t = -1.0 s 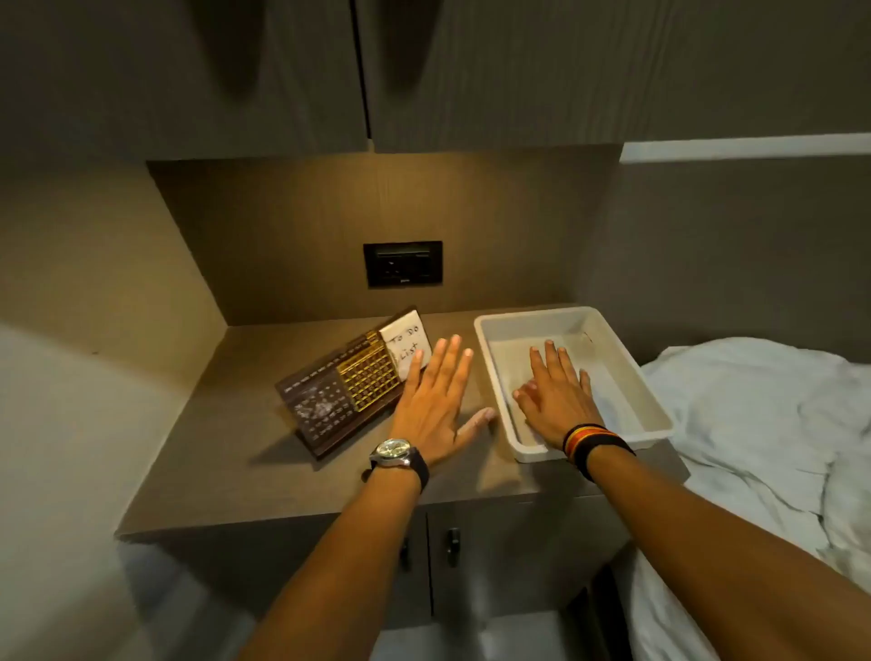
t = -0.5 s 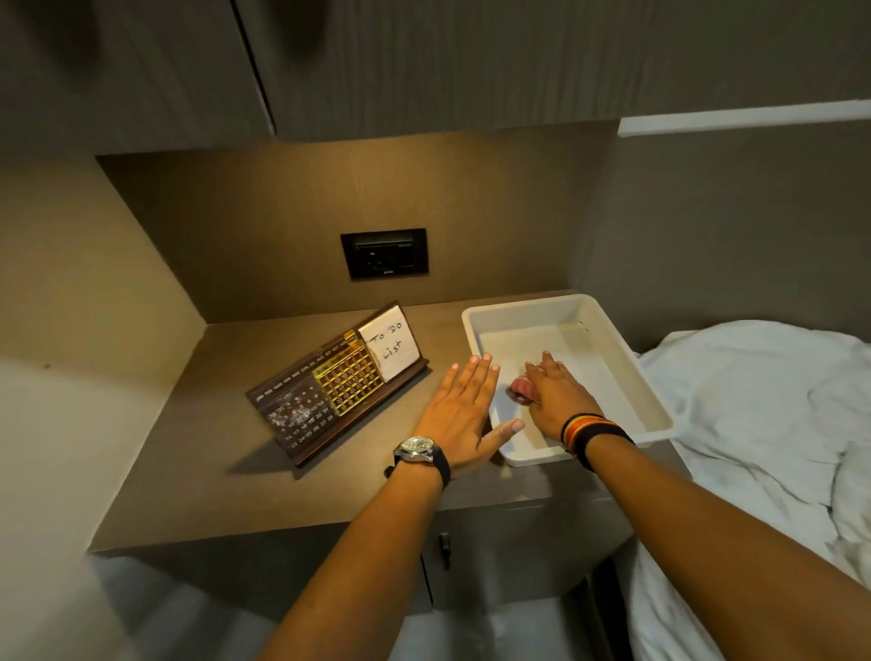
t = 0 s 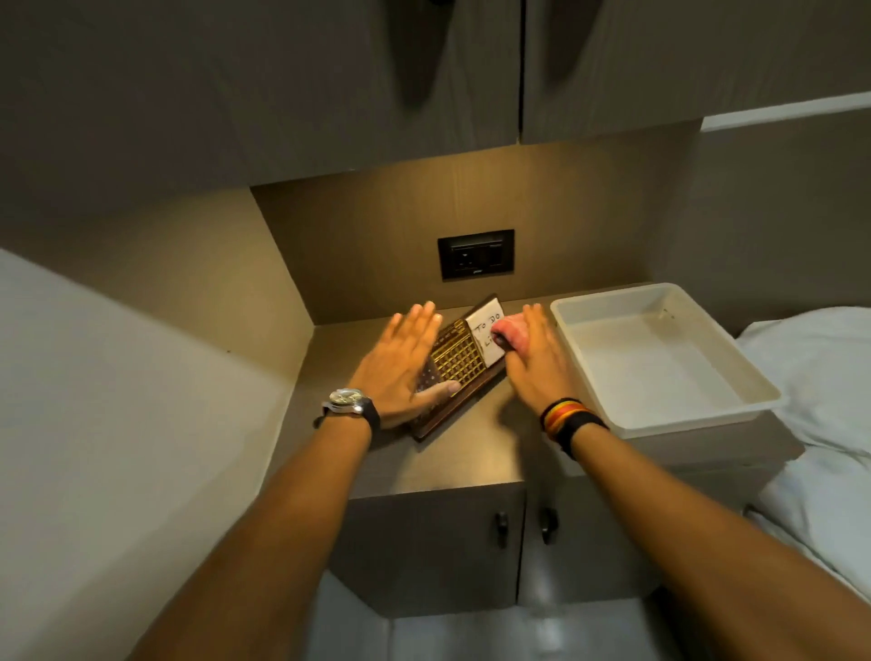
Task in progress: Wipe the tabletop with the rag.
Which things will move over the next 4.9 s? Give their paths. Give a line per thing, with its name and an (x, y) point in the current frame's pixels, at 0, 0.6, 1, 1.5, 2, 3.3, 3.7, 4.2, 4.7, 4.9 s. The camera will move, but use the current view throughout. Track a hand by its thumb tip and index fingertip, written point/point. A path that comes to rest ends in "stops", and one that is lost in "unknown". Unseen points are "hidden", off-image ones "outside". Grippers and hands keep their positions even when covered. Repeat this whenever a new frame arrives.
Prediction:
red and white checkered rag: (512, 333) (435, 381) (412, 391) (422, 413) (443, 386) (442, 361) (443, 358) (451, 384) (446, 409) (469, 368)
wooden desk calendar with to-do note: (456, 363) (451, 358) (450, 360) (453, 359) (449, 359) (460, 348) (459, 344) (466, 350) stops
left hand: (458, 381)/(437, 313) (411, 430)/(433, 325) (413, 418)/(427, 326) (422, 421)/(428, 327) (417, 425)/(426, 330) (433, 416)/(431, 328) (435, 414)/(433, 327) (438, 409)/(434, 326) stops
right hand: (511, 354)/(501, 323) (426, 392)/(454, 365) (418, 417)/(422, 375) (428, 436)/(430, 396) (442, 397)/(450, 363) (461, 371)/(451, 340) (463, 367)/(452, 335) (459, 398)/(457, 366) (453, 426)/(454, 392) (476, 389)/(471, 359)

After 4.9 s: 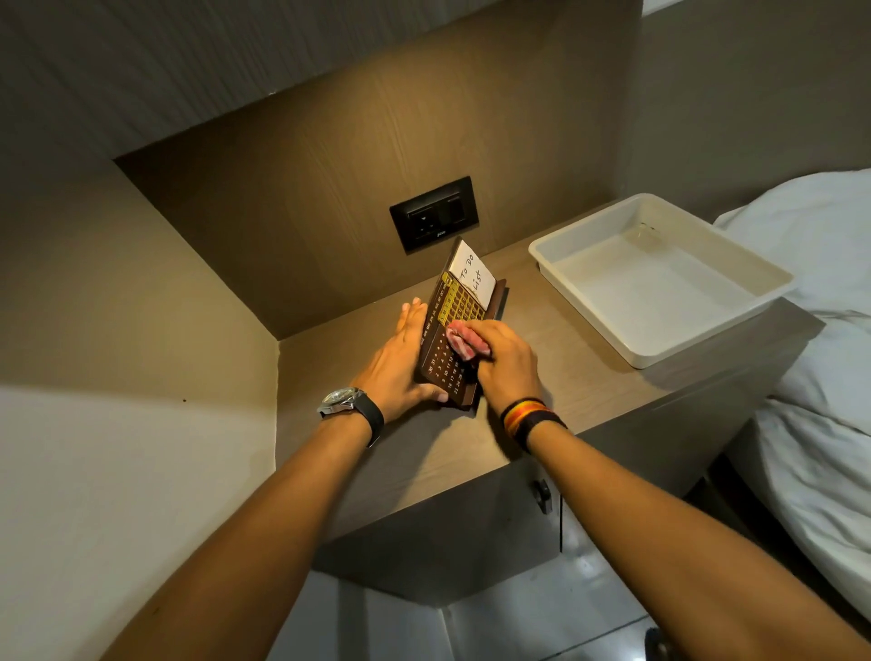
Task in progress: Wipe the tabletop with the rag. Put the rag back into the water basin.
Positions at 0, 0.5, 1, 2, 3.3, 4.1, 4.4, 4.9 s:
red and white checkered rag: (467, 339) (484, 297) (475, 340) (464, 322) (455, 275) (645, 249) (640, 293) (654, 302)
left hand: (453, 397)/(420, 301) (459, 390)/(421, 299) (457, 394)/(417, 302) (457, 394)/(417, 301) (456, 388)/(417, 299) (569, 300)/(520, 249) (645, 317)/(596, 281) (576, 320)/(523, 294)
right hand: (480, 360)/(466, 329) (494, 306)/(483, 287) (486, 352)/(471, 325) (481, 343)/(458, 318) (462, 292)/(448, 272) (647, 258)/(646, 256) (635, 315)/(625, 290) (580, 261)/(571, 234)

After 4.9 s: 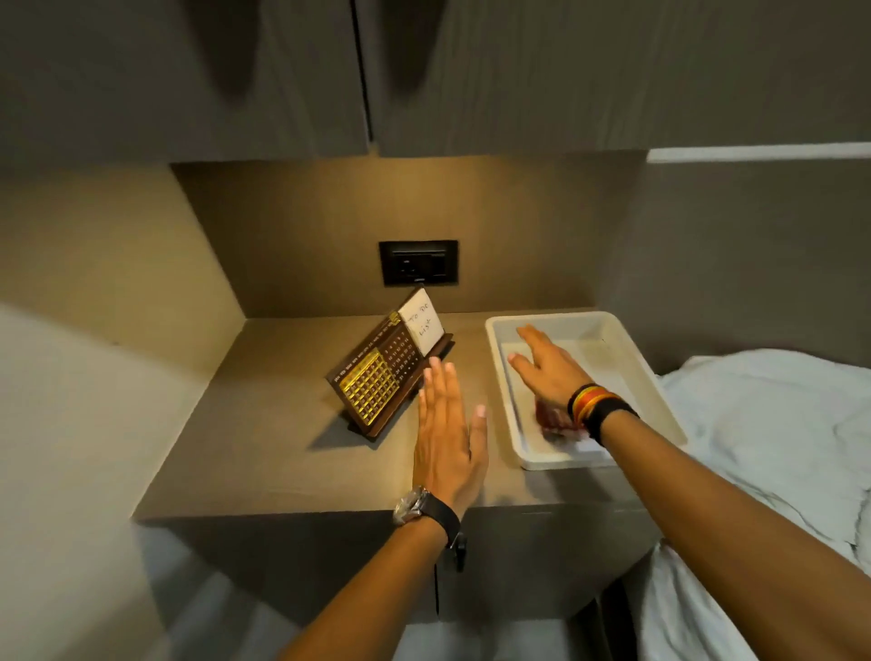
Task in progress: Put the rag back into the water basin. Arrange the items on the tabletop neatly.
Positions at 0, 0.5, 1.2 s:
left hand: (477, 404)/(445, 363) (361, 389)/(325, 390) (300, 337)/(324, 350)
right hand: (516, 353)/(523, 325) (440, 319)/(435, 311) (447, 370)/(446, 347)

